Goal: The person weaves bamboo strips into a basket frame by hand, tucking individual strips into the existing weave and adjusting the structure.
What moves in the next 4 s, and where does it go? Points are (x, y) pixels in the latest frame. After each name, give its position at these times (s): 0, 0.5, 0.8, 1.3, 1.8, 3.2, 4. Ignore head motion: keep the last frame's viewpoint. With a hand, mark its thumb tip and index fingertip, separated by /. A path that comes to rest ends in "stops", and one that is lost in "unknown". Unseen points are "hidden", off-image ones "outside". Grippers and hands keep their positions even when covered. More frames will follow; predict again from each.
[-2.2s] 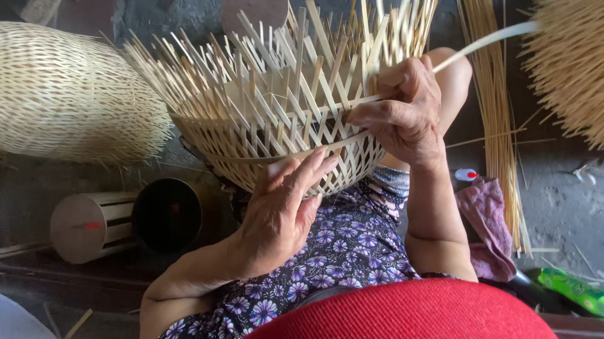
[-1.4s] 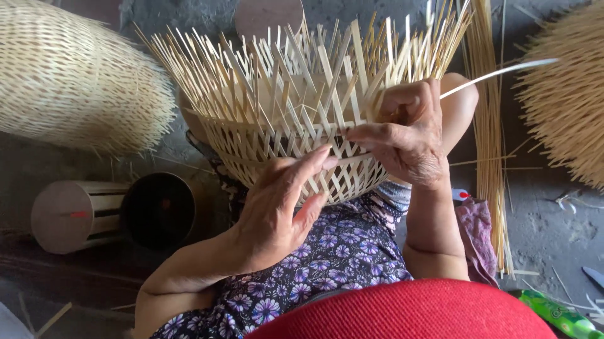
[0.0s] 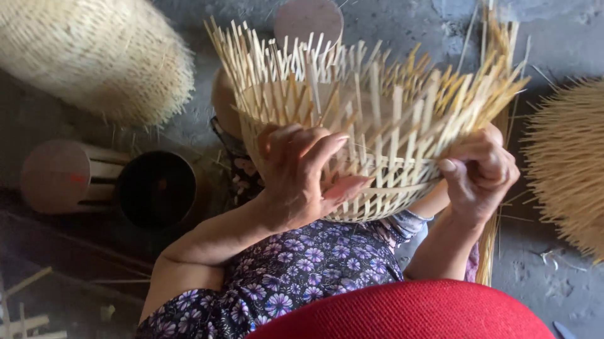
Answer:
unfinished woven bamboo basket: (357, 132) (343, 139) (351, 130) (360, 140) (358, 135) (365, 136) (356, 135)
long flat bamboo weaving strip: (491, 113) (453, 170) (500, 162) (535, 195) (546, 165) (541, 214) (554, 220)
left hand: (367, 183)/(338, 139) (305, 166)/(289, 134) (225, 103)/(229, 80) (240, 122)/(271, 104) (346, 165)/(346, 150) (390, 164)/(391, 149) (383, 154)/(386, 140)
right hand: (434, 158)/(449, 160) (497, 171)/(490, 173) (487, 154)/(478, 136) (503, 175)/(501, 137) (476, 156)/(497, 140) (406, 162)/(421, 156) (397, 163)/(412, 154)

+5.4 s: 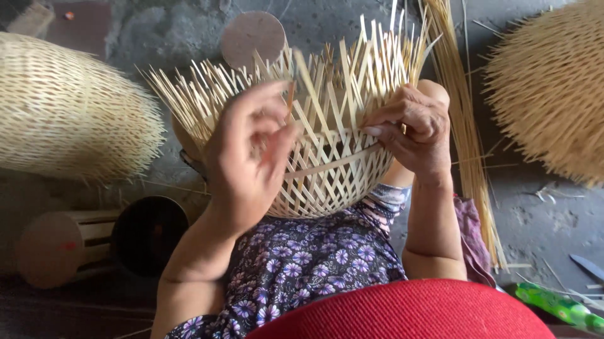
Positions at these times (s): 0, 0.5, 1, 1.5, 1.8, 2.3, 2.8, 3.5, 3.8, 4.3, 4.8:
long flat bamboo weaving strip: (411, 83) (422, 78) (421, 78) (421, 79) (419, 83) (426, 85) (413, 83) (420, 73) (419, 76) (448, 99) (494, 121)
left hand: (295, 123)/(280, 104) (310, 106)/(300, 97) (319, 111)/(304, 92) (343, 107)/(328, 84) (343, 112)/(333, 82) (339, 109)/(331, 71) (342, 162)/(316, 127) (326, 193)/(284, 146) (310, 189)/(273, 154) (185, 146)/(177, 117) (226, 150)/(190, 118)
right hand: (364, 127)/(372, 122) (364, 119)/(375, 120) (363, 123)/(372, 123) (362, 127)/(371, 125) (357, 135)/(369, 131) (356, 127)/(369, 121) (360, 133)/(374, 129) (364, 126)/(378, 120) (363, 131)/(379, 126) (429, 122)/(420, 99) (417, 129)/(423, 94)

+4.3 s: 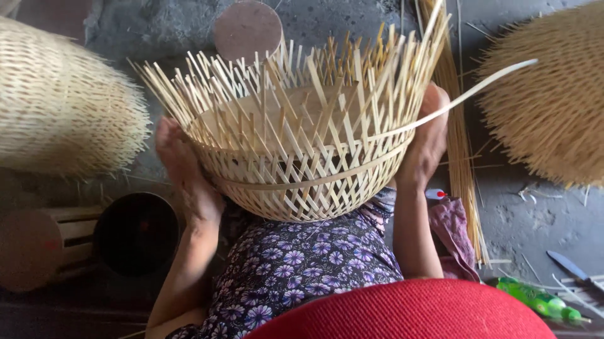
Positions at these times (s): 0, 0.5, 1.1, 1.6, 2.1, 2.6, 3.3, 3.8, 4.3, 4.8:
unfinished woven bamboo basket: (297, 134) (302, 135) (303, 142) (303, 143) (299, 146) (293, 147) (301, 139) stops
long flat bamboo weaving strip: (453, 104) (501, 127) (486, 165) (478, 190) (461, 216) (474, 153) (454, 98) (429, 87) (437, 88) (437, 90)
left hand: (185, 149)/(177, 118) (227, 152)/(190, 119) (325, 166)/(318, 150) (322, 166)/(315, 155) (324, 164)/(314, 155) (322, 163)/(308, 154) (322, 152)/(303, 153) (329, 141)/(305, 144) (300, 123)/(290, 101) (325, 120)/(311, 93)
right hand: (431, 125)/(422, 101) (422, 133)/(428, 98) (346, 135)/(361, 91) (336, 148)/(347, 127) (318, 155)/(335, 129) (336, 155)/(350, 161) (368, 144)/(380, 140) (363, 141)/(377, 138) stops

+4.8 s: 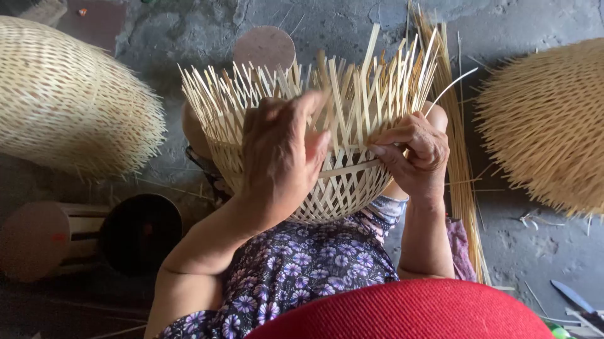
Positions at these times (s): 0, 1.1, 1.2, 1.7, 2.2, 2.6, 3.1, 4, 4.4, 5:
long flat bamboo weaving strip: (434, 104) (434, 106) (432, 106) (441, 107) (480, 120) (513, 146) (480, 144) (480, 180) (476, 199) (468, 213)
left hand: (332, 126)/(321, 100) (358, 141)/(354, 110) (356, 145)/(359, 134) (360, 162)/(360, 137) (191, 133)/(182, 109) (203, 141)/(190, 114) (280, 153)/(277, 146) (329, 167)/(323, 155) (327, 165)/(322, 156) (327, 167)/(319, 159)
right hand: (366, 144)/(379, 144) (363, 146)/(377, 147) (362, 146)/(378, 146) (370, 136)/(382, 138) (424, 128)/(422, 102) (438, 153)/(435, 114) (410, 126)/(417, 115) (348, 144)/(367, 128) (342, 155)/(359, 131) (325, 160)/(346, 149)

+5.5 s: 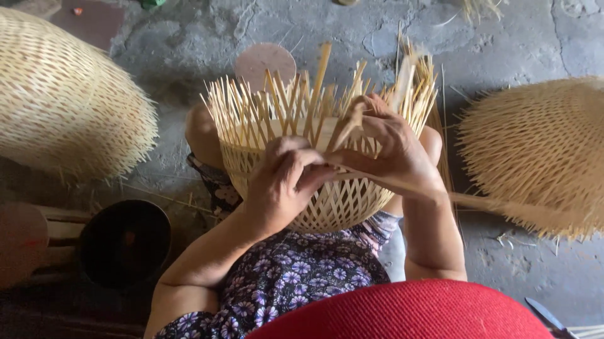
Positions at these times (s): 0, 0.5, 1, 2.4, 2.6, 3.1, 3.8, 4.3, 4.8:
long flat bamboo weaving strip: (458, 198) (450, 188) (457, 120) (441, 122) (438, 123) (437, 124) stops
left hand: (335, 169)/(316, 155) (330, 165)/(321, 157) (324, 166)/(322, 155) (310, 134)/(308, 114) (319, 139)/(310, 137) (335, 147)/(327, 144) (352, 133)/(343, 124) (365, 135)/(358, 122) (363, 141)/(358, 120)
right hand: (327, 159)/(340, 137) (347, 158)/(354, 158) (391, 135)/(408, 121) (376, 153)/(393, 154) (376, 154)/(393, 154) (374, 155)/(392, 156) (372, 154)/(392, 154) stops

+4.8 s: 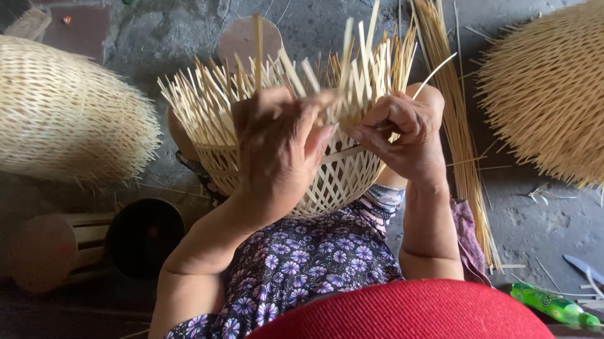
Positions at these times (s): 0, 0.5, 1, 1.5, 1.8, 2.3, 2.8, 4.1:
long flat bamboo weaving strip: (418, 91) (477, 113) (468, 105) (488, 116) (473, 146) (475, 159) (463, 182) (464, 206)
left hand: (337, 122)/(323, 100) (274, 166)/(260, 152) (168, 138)/(180, 117) (177, 140)/(163, 123) (298, 159)/(292, 144) (308, 157)/(299, 145) (309, 158)/(299, 147) (323, 165)/(302, 154)
right hand: (352, 129)/(371, 132) (416, 120)/(416, 126) (408, 113)/(399, 87) (407, 121)/(423, 93) (343, 129)/(350, 113) (346, 134)/(350, 115) (332, 146)/(343, 121) (322, 153)/(345, 136)

